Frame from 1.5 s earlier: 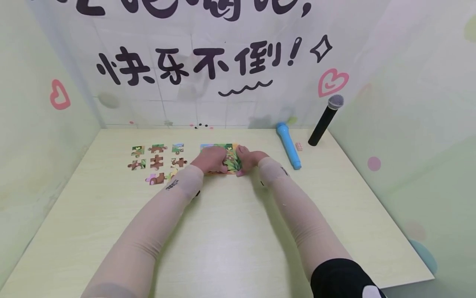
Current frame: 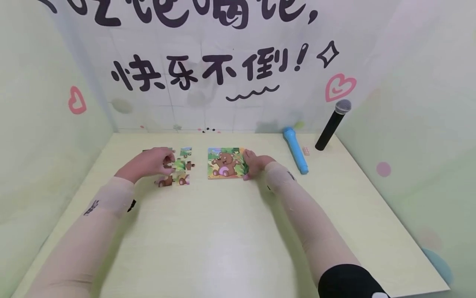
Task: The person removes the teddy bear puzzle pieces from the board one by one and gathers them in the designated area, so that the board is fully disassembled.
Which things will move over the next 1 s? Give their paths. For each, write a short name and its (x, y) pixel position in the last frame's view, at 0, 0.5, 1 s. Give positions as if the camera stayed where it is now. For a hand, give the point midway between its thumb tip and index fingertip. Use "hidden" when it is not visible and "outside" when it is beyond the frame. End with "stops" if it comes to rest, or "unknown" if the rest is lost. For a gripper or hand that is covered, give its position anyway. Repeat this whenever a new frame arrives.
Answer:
green leaf-patterned puzzle piece: (178, 166) (155, 174) (145, 181)
left hand: (171, 168) (148, 176) (137, 185)

